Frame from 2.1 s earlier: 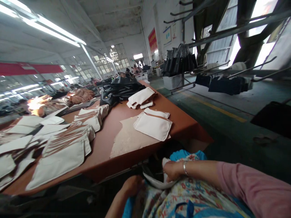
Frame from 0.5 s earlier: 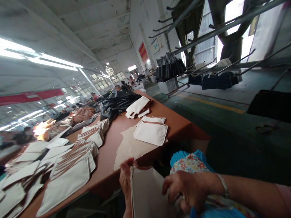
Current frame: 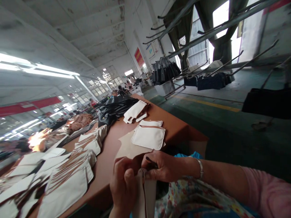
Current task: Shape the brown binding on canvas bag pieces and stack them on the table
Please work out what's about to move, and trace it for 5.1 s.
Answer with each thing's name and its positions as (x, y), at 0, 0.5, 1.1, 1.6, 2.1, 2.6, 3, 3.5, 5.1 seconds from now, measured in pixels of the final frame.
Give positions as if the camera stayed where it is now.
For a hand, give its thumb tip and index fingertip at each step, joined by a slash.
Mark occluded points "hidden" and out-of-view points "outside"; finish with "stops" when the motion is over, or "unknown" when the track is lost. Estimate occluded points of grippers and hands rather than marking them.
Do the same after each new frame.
cream canvas pouch with brown binding: (145, 195) (153, 192) (144, 183) (146, 183) (146, 182) (149, 183) (151, 184) (149, 192) hidden
thin dark hand tool: (151, 162) (153, 162) (148, 154) (149, 157) (153, 168) (151, 159) (149, 154) (145, 153) (161, 147)
left hand: (132, 165)/(134, 167) (148, 175)/(148, 181) (144, 172)/(145, 179) (145, 172)/(146, 178) (146, 168)/(148, 179) (149, 173)/(148, 184) (146, 172)/(146, 180) (145, 179)/(147, 188) unknown
right hand: (145, 179)/(146, 173) (151, 172)/(151, 173) (143, 166)/(148, 170) (148, 172)/(147, 171) (150, 172)/(149, 175) (148, 173)/(153, 175) (146, 166)/(151, 172) (141, 158)/(143, 164) (161, 154)/(162, 164)

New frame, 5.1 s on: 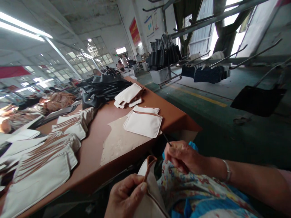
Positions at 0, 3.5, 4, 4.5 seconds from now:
cream canvas pouch with brown binding: (143, 124) (137, 125) (107, 137) hidden
cream canvas pouch with brown binding: hidden hidden (142, 130) (136, 131)
thin dark hand tool: (167, 139) (151, 113) (145, 117) (137, 122)
right hand: (167, 148)/(167, 159) (153, 120)/(151, 121) (151, 122)/(151, 120) (139, 128)/(137, 127)

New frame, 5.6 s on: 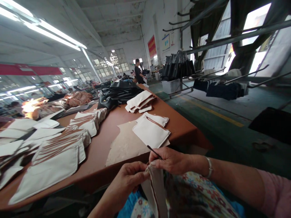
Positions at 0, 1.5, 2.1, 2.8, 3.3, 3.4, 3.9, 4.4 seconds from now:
cream canvas pouch with brown binding: (156, 191) (162, 190) (160, 192) (155, 200) (161, 198) (160, 199) (161, 196) (167, 197)
thin dark hand tool: (154, 152) (158, 152) (157, 169) (154, 154) (159, 160) (160, 166) (166, 154) (163, 162)
left hand: (150, 174)/(152, 178) (156, 171)/(154, 176) (156, 172)/(153, 176) (151, 177)/(152, 184) (152, 176)/(152, 185) (152, 177)/(151, 185) (156, 177)/(152, 187) (158, 176)/(153, 187)
right hand: (153, 167)/(154, 167) (156, 169)/(156, 168) (167, 176)/(172, 179) (153, 180)/(151, 169) (155, 173)/(156, 176) (157, 175)/(155, 179) (161, 168)/(159, 171) (161, 177)/(163, 178)

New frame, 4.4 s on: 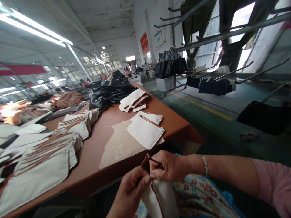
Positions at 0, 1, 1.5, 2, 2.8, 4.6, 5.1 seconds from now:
cream canvas pouch with brown binding: (159, 197) (153, 186) (156, 195) (150, 198) (155, 199) (149, 183) (137, 125)
thin dark hand tool: (156, 162) (148, 142) (140, 153) (149, 157) (151, 157) (134, 153) (148, 131)
left hand: (150, 177)/(146, 188) (130, 199)/(124, 207) (135, 196)/(138, 191) (142, 184)/(142, 184) (146, 173)/(146, 183) unknown
right hand: (153, 177)/(155, 177) (150, 161)/(150, 155) (137, 182)/(140, 173) (145, 178)/(143, 172) (147, 175)/(147, 174) (136, 180)/(133, 158) unknown

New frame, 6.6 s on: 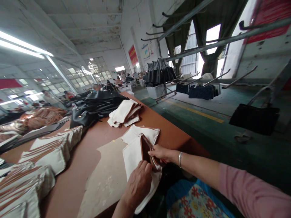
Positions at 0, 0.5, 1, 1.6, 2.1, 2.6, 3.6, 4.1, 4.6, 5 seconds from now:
cream canvas pouch with brown binding: (136, 163) (114, 214) outside hidden hidden hidden hidden hidden hidden hidden
cream canvas pouch with brown binding: (154, 179) (148, 164) (149, 157) stops
thin dark hand tool: (148, 138) (145, 137) (145, 134) (147, 209) (149, 207) (149, 213) outside outside (173, 204) outside
right hand: (148, 153)/(151, 157) (148, 143)/(150, 140) (144, 144)/(143, 141) outside outside outside outside outside outside outside

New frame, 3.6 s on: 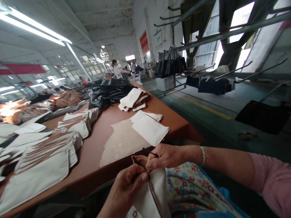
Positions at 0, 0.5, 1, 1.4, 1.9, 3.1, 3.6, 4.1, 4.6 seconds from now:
cream canvas pouch with brown binding: (152, 195) (152, 195) (153, 189) (140, 200) (134, 200) (144, 194) (147, 198) (145, 200) (150, 202)
thin dark hand tool: (151, 153) (155, 151) (160, 144) (133, 162) (143, 150) (144, 152) (144, 154) (153, 164) (157, 168)
left hand: (148, 175)/(145, 182) (141, 170)/(143, 185) (138, 193)/(134, 200) (143, 169)/(142, 180) (131, 193)/(132, 187) (140, 176)/(139, 183) (142, 175)/(140, 181) (133, 163)/(140, 179) (145, 176)/(141, 188)
right hand: (148, 168)/(153, 171) (149, 173)/(154, 174) (154, 165)/(157, 167) (137, 191)/(135, 172) (145, 167)/(142, 163) (142, 166)/(144, 169) (142, 177)/(142, 173) (144, 174)/(144, 177) (151, 178)/(145, 172)

